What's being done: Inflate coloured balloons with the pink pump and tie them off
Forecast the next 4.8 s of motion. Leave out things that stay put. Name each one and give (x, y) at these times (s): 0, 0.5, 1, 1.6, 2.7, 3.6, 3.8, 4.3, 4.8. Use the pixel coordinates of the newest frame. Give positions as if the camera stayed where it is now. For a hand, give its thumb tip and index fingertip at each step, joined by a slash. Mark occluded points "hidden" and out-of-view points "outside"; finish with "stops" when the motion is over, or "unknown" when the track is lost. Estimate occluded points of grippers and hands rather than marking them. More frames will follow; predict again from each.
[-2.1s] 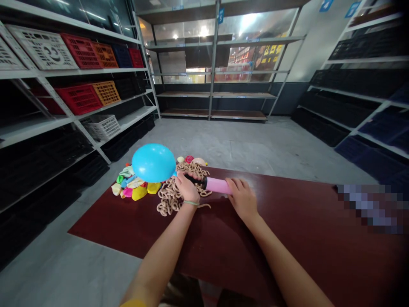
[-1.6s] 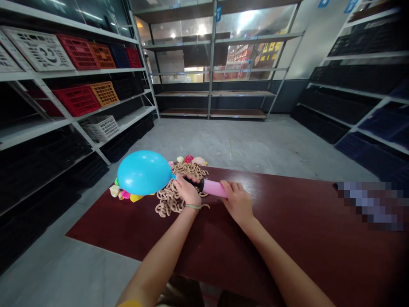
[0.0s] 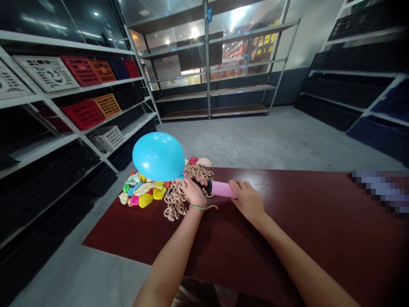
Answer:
blue balloon: (158, 156) (137, 171) (142, 169) (155, 152) (141, 179) (133, 174) (155, 161) (145, 177) (134, 153)
pink hand pump: (220, 188) (225, 187) (227, 185) (217, 189) (231, 185) (220, 189) (221, 189) (222, 187) (222, 192)
left hand: (191, 173)/(192, 178) (175, 174)/(176, 178) (178, 171)/(179, 176) (187, 171)/(188, 176) (178, 171)/(180, 176) (182, 174)/(183, 178) (190, 174)/(192, 179) (173, 168)/(178, 171) (167, 168)/(172, 174)
right hand: (234, 194)/(229, 184) (241, 192)/(236, 182) (244, 190)/(238, 179) (234, 196)/(229, 184) (246, 189)/(242, 178) (233, 195)/(230, 183) stops

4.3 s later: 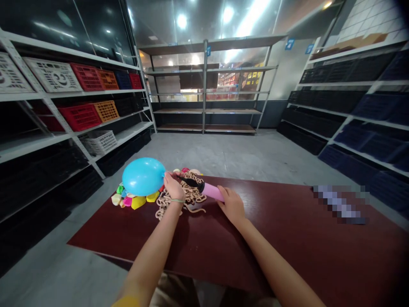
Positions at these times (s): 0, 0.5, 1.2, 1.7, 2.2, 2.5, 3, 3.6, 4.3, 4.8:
blue balloon: (144, 177) (136, 155) (189, 153) (210, 163) (213, 172) (215, 167) (205, 170) (217, 176) (209, 170) (222, 177)
pink hand pump: (210, 190) (209, 194) (203, 196) (194, 194) stops
short beige string: (197, 210) (197, 210) (197, 210) (197, 210) (197, 210) (197, 210) (197, 210) (193, 210) (199, 191) (192, 154)
left hand: (169, 171)/(174, 174) (164, 171)/(167, 177) (186, 180)/(188, 191) (194, 189)/(192, 192) (192, 184)/(193, 192) (189, 180)/(190, 189) (193, 184)/(193, 188) (194, 186)/(195, 188) (197, 185)/(197, 189) (197, 186)/(198, 186)
right hand: (219, 199)/(218, 186) (219, 201)/(217, 189) (217, 199)/(214, 187) (197, 190)/(183, 177) (198, 186)/(194, 181) (201, 183)/(193, 179) (203, 201)/(197, 200) (199, 211)/(197, 212) (204, 173)/(205, 173) (195, 134)/(194, 134)

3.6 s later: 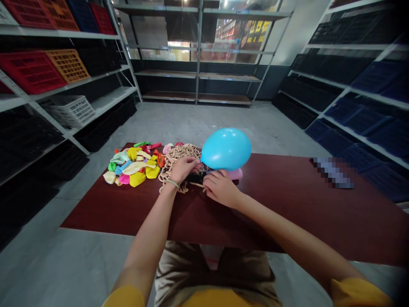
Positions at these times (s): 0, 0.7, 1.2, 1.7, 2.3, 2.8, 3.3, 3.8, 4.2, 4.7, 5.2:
blue balloon: (226, 149) (219, 143) (233, 151) (198, 138) (202, 126) (196, 126) (201, 138) (200, 141) (203, 145) (202, 144) (217, 148)
short beige string: (199, 185) (212, 166) (202, 122) (192, 145) (195, 149) (191, 151) (194, 150) (202, 148) (201, 150) (205, 151) (196, 157)
left hand: (201, 160)/(201, 163) (204, 160)/(203, 164) (204, 161)/(204, 161) (194, 153)/(194, 154) (187, 149)/(189, 154) (185, 149)/(187, 152) (183, 148)/(184, 151) (192, 153)/(195, 148) (199, 157)/(200, 158) (202, 158)/(201, 164) (204, 160)/(201, 167)
right hand: (208, 186)/(205, 187) (223, 145)/(224, 146) (211, 91)/(208, 92) (199, 137)/(199, 140) (205, 151)/(204, 152) unknown

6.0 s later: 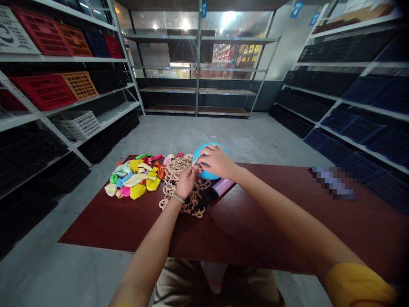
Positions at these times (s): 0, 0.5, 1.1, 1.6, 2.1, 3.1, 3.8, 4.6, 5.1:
blue balloon: (211, 160) (210, 159) (214, 158) (218, 154) (223, 156) (222, 158) (224, 157) (223, 158) (218, 154)
short beige string: (196, 163) (197, 161) (200, 163) (207, 177) (209, 181) (207, 184) (206, 182) (207, 181) (208, 177)
left hand: (198, 166)/(200, 174) (200, 165)/(199, 173) (202, 167)/(202, 173) (210, 174)/(209, 176) (212, 178)/(211, 179) (209, 183)/(205, 181) (203, 178)/(205, 176) stops
right hand: (200, 166)/(200, 166) (203, 163)/(203, 166) (207, 172)/(207, 171) (217, 176)/(215, 176) (217, 176)/(215, 178) (212, 181)/(213, 181) (213, 177)/(211, 175) (216, 175)/(214, 176) (221, 173)/(219, 172)

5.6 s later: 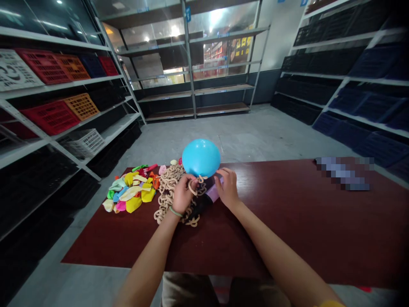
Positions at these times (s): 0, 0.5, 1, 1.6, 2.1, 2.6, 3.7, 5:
blue balloon: (201, 158) (191, 133) (229, 160) stops
pink hand pump: (213, 193) (213, 193) (213, 193) (213, 193) (213, 193) (213, 193) (217, 190) (208, 186)
short beige string: (195, 184) (202, 143) hidden hidden hidden hidden hidden hidden
pale yellow balloon: (131, 193) (131, 193) (131, 193) (131, 193) (138, 190) (182, 185) (184, 179) (173, 174)
left hand: (196, 180)/(195, 180) (209, 167)/(200, 151) (184, 178)/(187, 176) (149, 192)/(151, 187) (154, 190)/(154, 190) (178, 169)/(179, 172) (181, 174)/(181, 175) (177, 174)/(173, 171)
right hand: (216, 177)/(215, 171) (221, 175)/(219, 173) (209, 182)/(207, 181) (196, 198)/(194, 196) (195, 198)/(195, 197) (200, 192)/(200, 191) (227, 194)/(216, 186) (215, 191)/(212, 177)

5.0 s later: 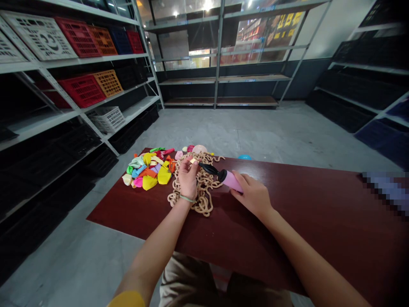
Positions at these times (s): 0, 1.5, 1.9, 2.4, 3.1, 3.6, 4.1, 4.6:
pink hand pump: (230, 180) (225, 180) (222, 184) (232, 179) (236, 180) (234, 178) (239, 175) (239, 174)
pale yellow balloon: (193, 161) (188, 163) (183, 169) (141, 130) (147, 108) (187, 125) (190, 118) (151, 153)
left hand: (196, 162)/(192, 158) (191, 161)/(200, 159) (190, 164)/(195, 169) (162, 137)/(164, 143) (173, 120)/(172, 130) (207, 136)/(206, 146) (209, 134)/(209, 145) (175, 153)/(175, 160)
right hand: (234, 187)/(233, 171) (228, 188)/(228, 173) (223, 190)/(223, 176) (228, 186)/(228, 175) (225, 188)/(227, 177) (229, 185)/(233, 174) (232, 184)/(236, 175) (243, 182)/(242, 170)

